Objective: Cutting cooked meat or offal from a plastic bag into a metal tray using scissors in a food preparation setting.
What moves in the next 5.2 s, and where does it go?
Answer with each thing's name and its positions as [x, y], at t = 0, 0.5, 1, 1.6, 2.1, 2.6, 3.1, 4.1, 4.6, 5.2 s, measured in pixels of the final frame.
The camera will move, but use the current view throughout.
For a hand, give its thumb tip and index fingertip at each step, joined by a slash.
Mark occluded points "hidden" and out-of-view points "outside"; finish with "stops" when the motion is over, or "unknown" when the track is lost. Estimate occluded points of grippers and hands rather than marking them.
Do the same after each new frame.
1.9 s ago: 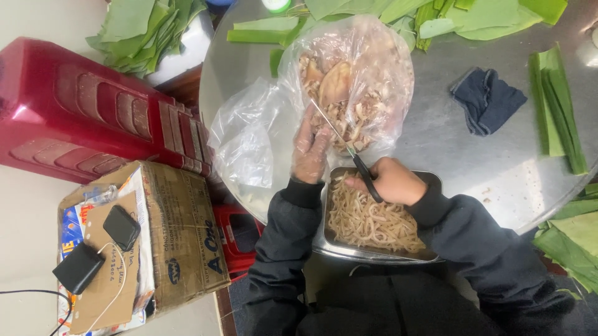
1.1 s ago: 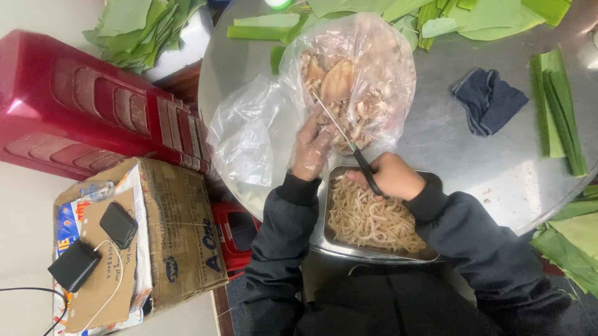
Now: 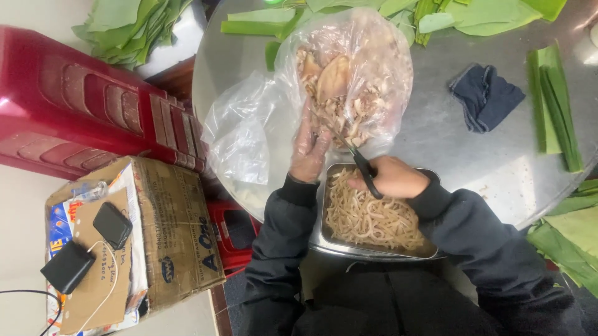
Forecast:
black-handled scissors: [351, 148] [348, 150] [348, 145] [347, 144] [349, 140] [347, 128] [352, 141] [346, 150] stops
small piece of cooked meat: [321, 119] [320, 124] [323, 124] [325, 126] [330, 121] [334, 116] [318, 118] [317, 119] stops
left hand: [329, 131]/[305, 94] [328, 129]/[305, 96] [331, 127]/[316, 94] [329, 120]/[327, 96] [336, 124]/[331, 97] [339, 113]/[335, 93] [320, 122]/[297, 92] [325, 129]/[306, 96] stops
right hand: [343, 186]/[361, 187] [340, 188]/[370, 198] [341, 182]/[369, 191] [341, 181]/[370, 194] [341, 171]/[367, 186] [337, 157]/[355, 170] [342, 176]/[363, 182] [330, 193]/[358, 194] [338, 185]/[369, 196] [335, 190]/[370, 197]

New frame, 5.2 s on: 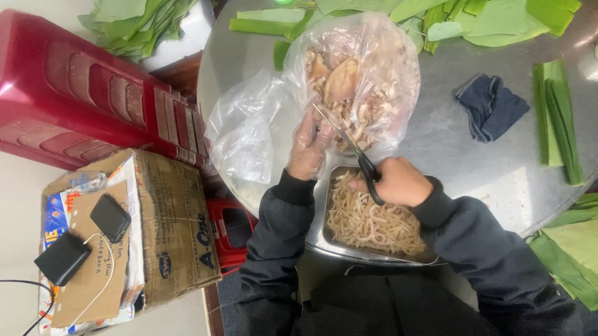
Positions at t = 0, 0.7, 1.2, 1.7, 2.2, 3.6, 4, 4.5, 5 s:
black-handled scissors: [354, 149] [354, 148] [356, 144] [356, 143] [352, 134] [428, 204] [451, 237] [479, 232] [479, 224]
small piece of cooked meat: [324, 121] [326, 124] [334, 125] [342, 119] [339, 126] [334, 158] [309, 160] [319, 131] [326, 115]
left hand: [335, 125]/[318, 92] [336, 123]/[319, 89] [346, 127]/[342, 101] [349, 132]/[336, 96] [344, 129]/[346, 110] [341, 170]/[330, 146] [321, 160]/[317, 155] [325, 135]/[318, 122] [334, 126]/[323, 109]
right hand: [340, 190]/[374, 199] [347, 184]/[377, 193] [346, 183]/[378, 191] [352, 176]/[381, 187] [343, 166]/[372, 177] [423, 247]/[425, 238] [439, 273]/[442, 265] [461, 271]/[464, 264] [457, 264]/[458, 248]

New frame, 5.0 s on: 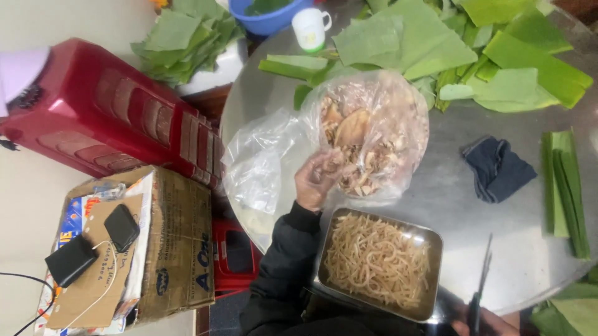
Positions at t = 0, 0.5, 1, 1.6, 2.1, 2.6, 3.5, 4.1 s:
black-handled scissors: [480, 289] [471, 301] [458, 299] [447, 295] [442, 291] [437, 292] [377, 187] [437, 180]
small piece of cooked meat: [333, 162] [336, 177] [329, 185] [321, 131] hidden hidden hidden hidden
large tan slab of cooked meat: [353, 128] [353, 128] [353, 128] [353, 128] [353, 128] [355, 125] [315, 128] [319, 131]
left hand: [339, 174]/[330, 157] [336, 188]/[327, 166] [332, 194]/[325, 177] [319, 137]/[318, 136] [311, 120]/[308, 113] [349, 126]/[338, 123] [300, 135]/[303, 133] [304, 145]/[309, 141]
right hand: [454, 329]/[457, 311] [447, 333]/[454, 316] [438, 333]/[444, 319] [432, 329]/[437, 316] [431, 327]/[437, 317] [426, 323]/[442, 328] [402, 215]/[408, 213] [441, 207]/[470, 221]

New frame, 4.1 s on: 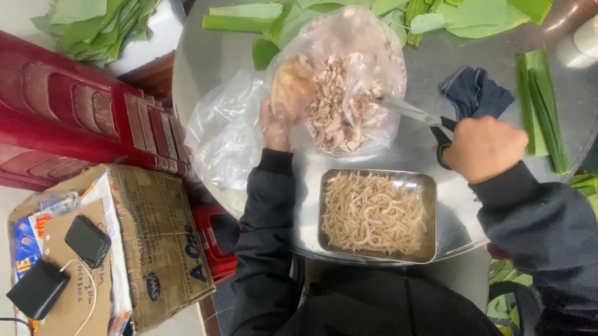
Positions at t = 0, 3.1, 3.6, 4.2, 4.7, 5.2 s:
black-handled scissors: [428, 119] [521, 225] [528, 227] stops
large tan slab of cooked meat: [292, 87] [309, 109] [326, 82] [323, 90] stops
left hand: [280, 105]/[283, 100] [319, 99]/[319, 103] [306, 60]/[308, 65] [335, 172]/[329, 165] [318, 108]/[311, 116] [310, 176]/[323, 167]
right hand: [436, 146]/[466, 155] [512, 263]/[529, 265] [517, 264]/[537, 274] [512, 261]/[532, 268] [508, 259]/[525, 258] [511, 263]/[526, 266]

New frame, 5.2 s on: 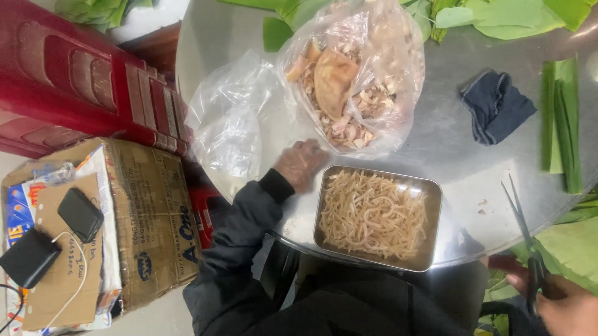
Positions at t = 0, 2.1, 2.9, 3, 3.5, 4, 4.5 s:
black-handled scissors: [529, 245] [532, 245] [516, 245] [518, 244] [508, 235] [492, 231] [493, 230]
clear plastic bag of cooked meat: [355, 78] [359, 77] [373, 80] [371, 78] [355, 76] [357, 78] [349, 79]
left hand: [312, 169]/[326, 160] [351, 65]/[361, 52] [422, 34]/[418, 30] [419, 31]/[418, 31] [303, 109]/[279, 106] [288, 94]/[292, 112] [270, 79]/[266, 88]
right hand: [509, 278]/[523, 283] [511, 279]/[523, 279] [503, 279]/[521, 288] [504, 279]/[519, 282] [494, 270]/[512, 263] [482, 266]/[497, 260] [482, 263]/[496, 255]

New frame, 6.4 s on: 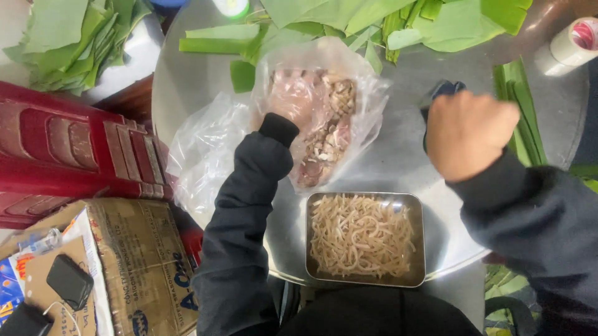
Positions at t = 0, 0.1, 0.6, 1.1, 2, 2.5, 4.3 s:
black-handled scissors: hidden [425, 100] [401, 108] [381, 93] [390, 70] [405, 73] [539, 281]
left hand: [322, 86]/[315, 68] [315, 87]/[310, 73] [326, 109]/[328, 75] [298, 119]/[296, 107] [303, 92]/[294, 65] [299, 69]/[308, 40] [305, 74]/[297, 57]
right hand: [454, 119]/[452, 146] [456, 111]/[459, 140] [446, 131]/[431, 146] [405, 111]/[402, 125] [419, 88]/[412, 106] [448, 101]/[437, 120] [511, 313]/[520, 304]

